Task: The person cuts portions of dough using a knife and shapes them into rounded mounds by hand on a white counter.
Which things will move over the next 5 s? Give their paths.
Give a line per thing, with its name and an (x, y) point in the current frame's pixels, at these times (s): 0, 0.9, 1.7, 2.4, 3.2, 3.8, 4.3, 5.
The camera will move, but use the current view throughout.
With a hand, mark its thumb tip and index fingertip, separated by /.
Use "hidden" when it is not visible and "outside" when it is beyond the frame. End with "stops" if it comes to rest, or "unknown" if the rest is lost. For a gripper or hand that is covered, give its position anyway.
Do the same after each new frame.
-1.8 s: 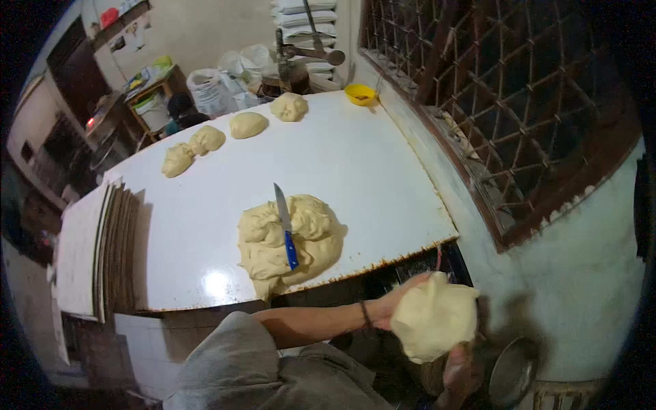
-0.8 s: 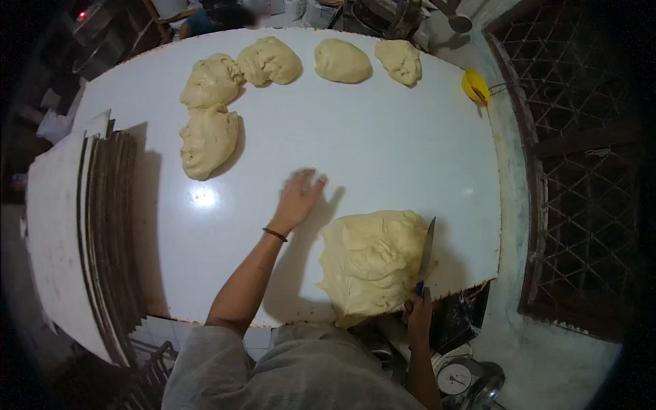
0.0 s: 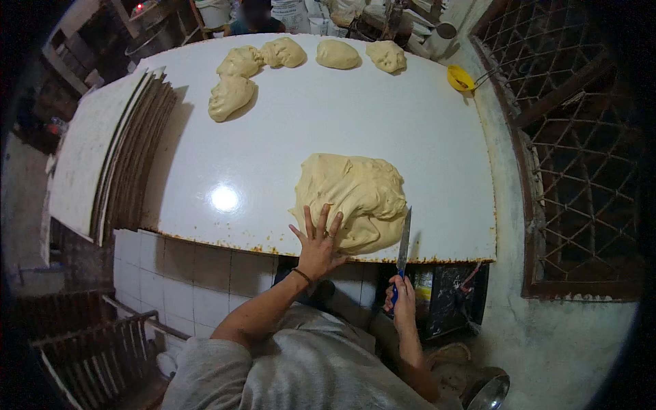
blue-handled knife: (403, 256) (331, 202) (304, 208) (294, 170) (413, 207) (427, 221) stops
dough portion: hidden hidden hidden (241, 186) (168, 259) (491, 376) outside (485, 397)
left hand: (336, 252)/(336, 212) (301, 221)/(306, 203) (229, 220)/(228, 216) (224, 214)/(221, 166) (182, 246)/(182, 216) (470, 368)/(516, 344) (412, 274)/(414, 264) (330, 189)/(329, 186)
right hand: (396, 278)/(389, 284) (333, 224)/(337, 230) (305, 238)/(314, 245) (292, 202)/(300, 211) (405, 226)/(416, 222) (474, 373)/(480, 358) (497, 409)/(508, 407) (496, 391)/(504, 386)

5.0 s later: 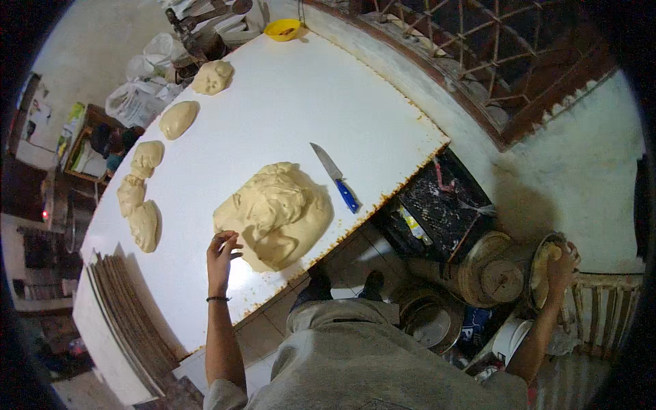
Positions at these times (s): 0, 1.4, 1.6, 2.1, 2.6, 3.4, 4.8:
blue-handled knife: (335, 177) (547, 331) (543, 321) (556, 298) (536, 272) (414, 307) (538, 302)
dough portion: (543, 271) (559, 284) (545, 279) (549, 287) (545, 283) (545, 283) (541, 278)
small dough scrap: hidden hidden hidden (569, 286) (613, 289) hidden hidden
left hand: (234, 235)/(236, 231) (545, 288)/(553, 280) (549, 289)/(556, 284) (564, 287)/(569, 288) (607, 291)/(620, 281) (282, 213)/(284, 184) (549, 271)/(553, 262)
right hand: (552, 255)/(557, 243) (531, 335)/(523, 326) (530, 325)/(521, 316) (545, 299)/(533, 295) (530, 277)/(517, 276) (402, 312)/(385, 315) (529, 311)/(516, 307)

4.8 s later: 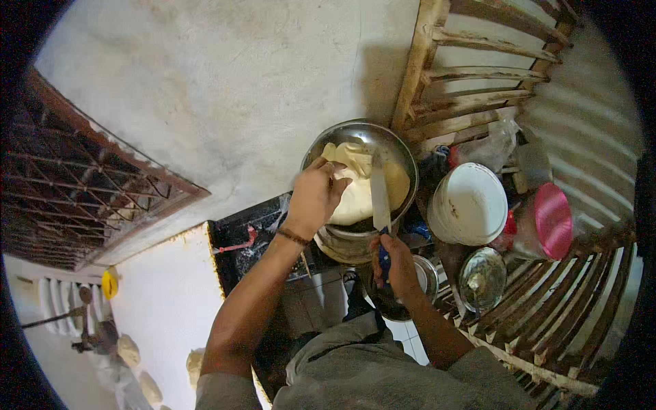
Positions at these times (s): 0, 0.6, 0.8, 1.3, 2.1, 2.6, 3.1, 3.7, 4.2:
blue-handled knife: (381, 213) (347, 227) (336, 205) (276, 269) (323, 348) (319, 306) (280, 252) (281, 241) (281, 241)
dough portion: (361, 187) (366, 188) (371, 188) (339, 196) (339, 196) (339, 196) (339, 196) (351, 194) (442, 176)
small dough scrap: hidden hidden (345, 169) (116, 374) hidden hidden hidden hidden hidden
left hand: (345, 182)/(338, 168) (338, 173)/(346, 161) (333, 180)/(341, 168) (114, 385)/(96, 363) (185, 367)/(176, 360) (220, 357)/(202, 345) (212, 363)/(193, 360) (306, 168)/(303, 170) (321, 168)/(303, 155)
right hand: (384, 236)/(370, 250) (345, 226)/(334, 251) (332, 221)/(322, 240) (277, 292)/(275, 302) (323, 360)/(327, 364) (318, 334)/(326, 325) (283, 282)/(289, 264) (324, 182)/(332, 157) (492, 150)/(456, 53)

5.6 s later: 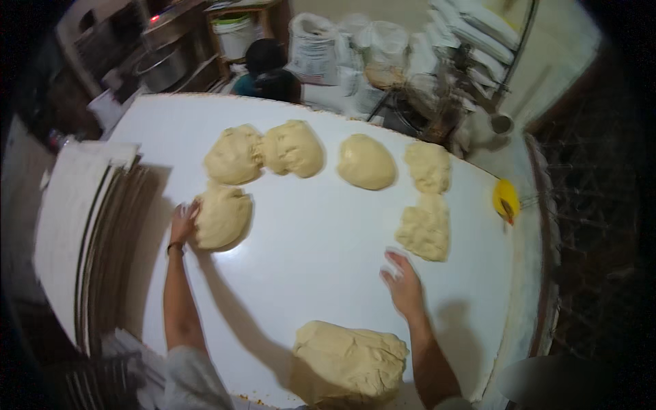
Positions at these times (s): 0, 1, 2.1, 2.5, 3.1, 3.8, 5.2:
blue-handled knife: hidden hidden hidden hidden outside (376, 406) outside
large dough mass: (348, 364) (348, 364) (348, 364) (348, 364) (357, 370) (356, 382) (367, 382)
dough portion: (220, 216) (373, 224) stops
left hand: (194, 201)/(187, 204) (322, 323)/(319, 307) (406, 313)/(407, 293) (375, 223)/(378, 216) (362, 334)/(351, 320) (344, 398)/(336, 373) (258, 391)/(259, 371)
right hand: (383, 275)/(390, 258) (403, 326)/(404, 317) outside outside outside outside outside

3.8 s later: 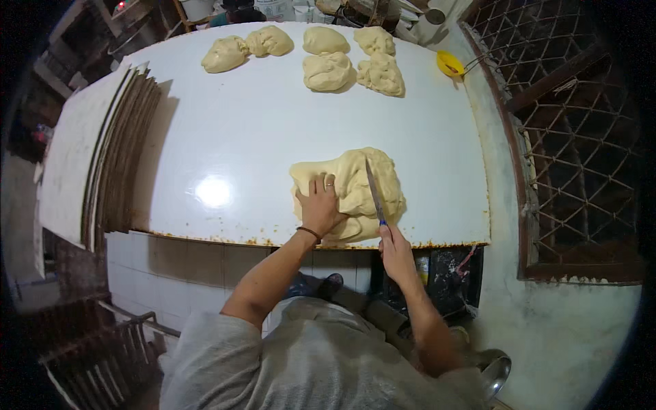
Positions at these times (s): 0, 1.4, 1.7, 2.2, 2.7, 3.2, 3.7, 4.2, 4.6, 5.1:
blue-handled knife: (375, 197) (332, 261) (433, 222) (432, 201) (432, 201) (432, 201) (432, 201) (432, 201) (430, 206) (457, 408)
dough portion: hidden (285, 187) (309, 184) (230, 285) (498, 345) (502, 395) (492, 377) (490, 386) stops
left hand: (345, 215)/(328, 179) (259, 187)/(257, 164) (302, 217)/(317, 185) (185, 271)/(205, 241) (497, 235)/(511, 205) (441, 231)/(439, 226) (374, 180)/(373, 174) (372, 180)/(373, 161) (371, 177)/(373, 163) (490, 321)/(496, 318)
right hand: (381, 232)/(381, 237) (330, 284)/(336, 289) (419, 241)/(425, 245) (372, 255)/(377, 242) (492, 328)/(490, 307) (506, 394)/(511, 393) (480, 374)/(504, 373) (514, 354)/(522, 356) (418, 218)/(422, 218) (444, 404)/(437, 396)

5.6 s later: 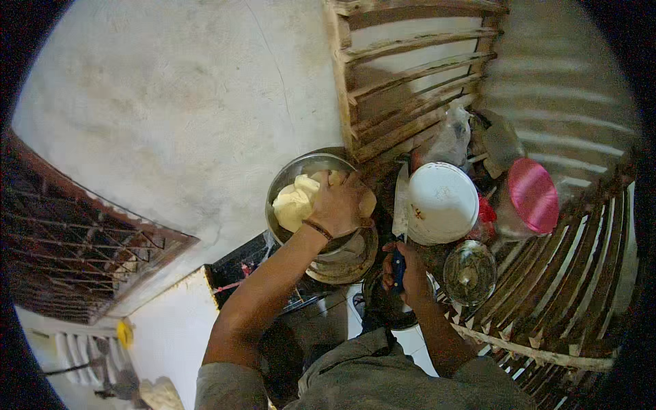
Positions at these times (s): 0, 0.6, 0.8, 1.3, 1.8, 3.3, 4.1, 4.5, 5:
blue-handled knife: (399, 225) (359, 235) (363, 232) (341, 242) (311, 233) (297, 367) (341, 218) (318, 193) (276, 253)
dough portion: (310, 202) (317, 211) (314, 210) (314, 218) (327, 212) (275, 238) (319, 207) (321, 200) (304, 205)
small dough scrap: hidden hidden hidden (327, 178) (336, 165) hidden hidden hidden hidden
small dough scrap: hidden hidden hidden hidden hidden hidden hidden (309, 191) (281, 146)
left hand: (367, 222)/(361, 188) (336, 209)/(333, 192) (332, 215)/(336, 195) (325, 178)/(321, 168) (325, 164)/(321, 155) (220, 388)/(213, 378) (306, 212)/(306, 187) (302, 202)/(311, 186) (273, 146)/(274, 129)
right hand: (399, 243)/(383, 251) (360, 245)/(344, 259) (365, 244)/(352, 259) (339, 247)/(329, 265) (307, 222)/(297, 241) (306, 372)/(311, 377) (338, 236)/(330, 249) (319, 204)/(312, 224) (285, 257)/(286, 275)

